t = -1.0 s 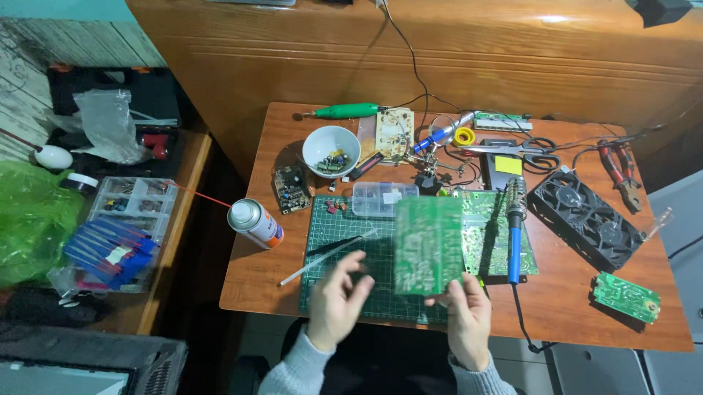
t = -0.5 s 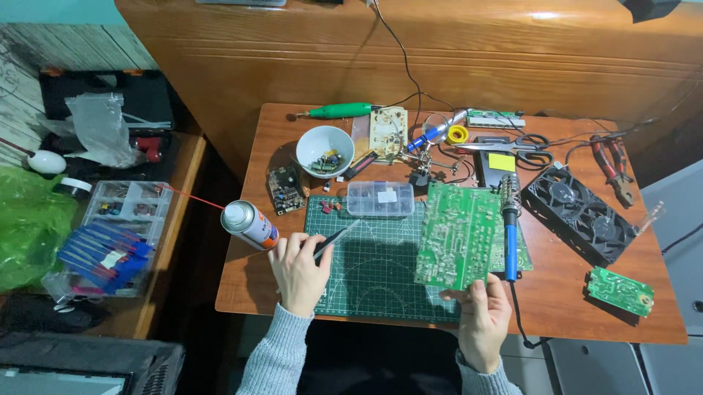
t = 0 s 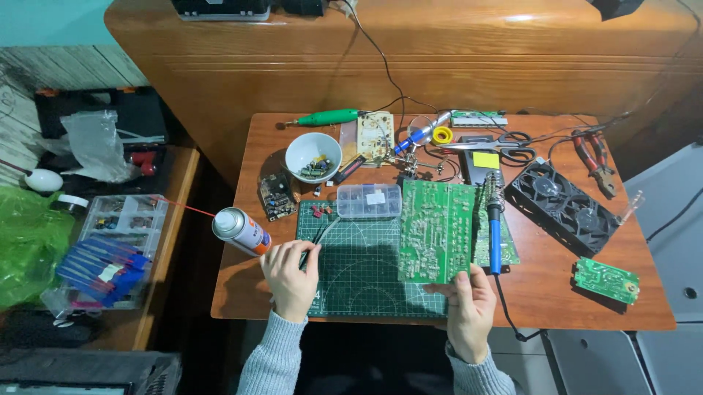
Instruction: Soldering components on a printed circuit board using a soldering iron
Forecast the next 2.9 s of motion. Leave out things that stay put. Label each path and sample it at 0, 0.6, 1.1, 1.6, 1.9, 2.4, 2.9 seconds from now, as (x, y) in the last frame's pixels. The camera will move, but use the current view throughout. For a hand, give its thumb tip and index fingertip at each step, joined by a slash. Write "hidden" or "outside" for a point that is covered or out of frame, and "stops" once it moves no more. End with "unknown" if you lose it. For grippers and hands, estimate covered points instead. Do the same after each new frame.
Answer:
large green and beige circuit board: (437, 232) (445, 221) (406, 231) (339, 262) (312, 260) stops
long translucent white stick: (310, 251) (309, 253) (278, 291) stops
left hand: (318, 245)/(314, 248) (340, 256)/(338, 253) (366, 275)/(359, 244) (355, 296)/(345, 238) (320, 291)/(309, 236) (303, 288)/(303, 241) (308, 285)/(318, 239)
right hand: (463, 275)/(461, 268) (469, 268)/(467, 285) (434, 274)/(434, 255) (386, 294)/(380, 276) (387, 289)/(390, 273) (390, 278)/(385, 252) (391, 266)/(383, 264)

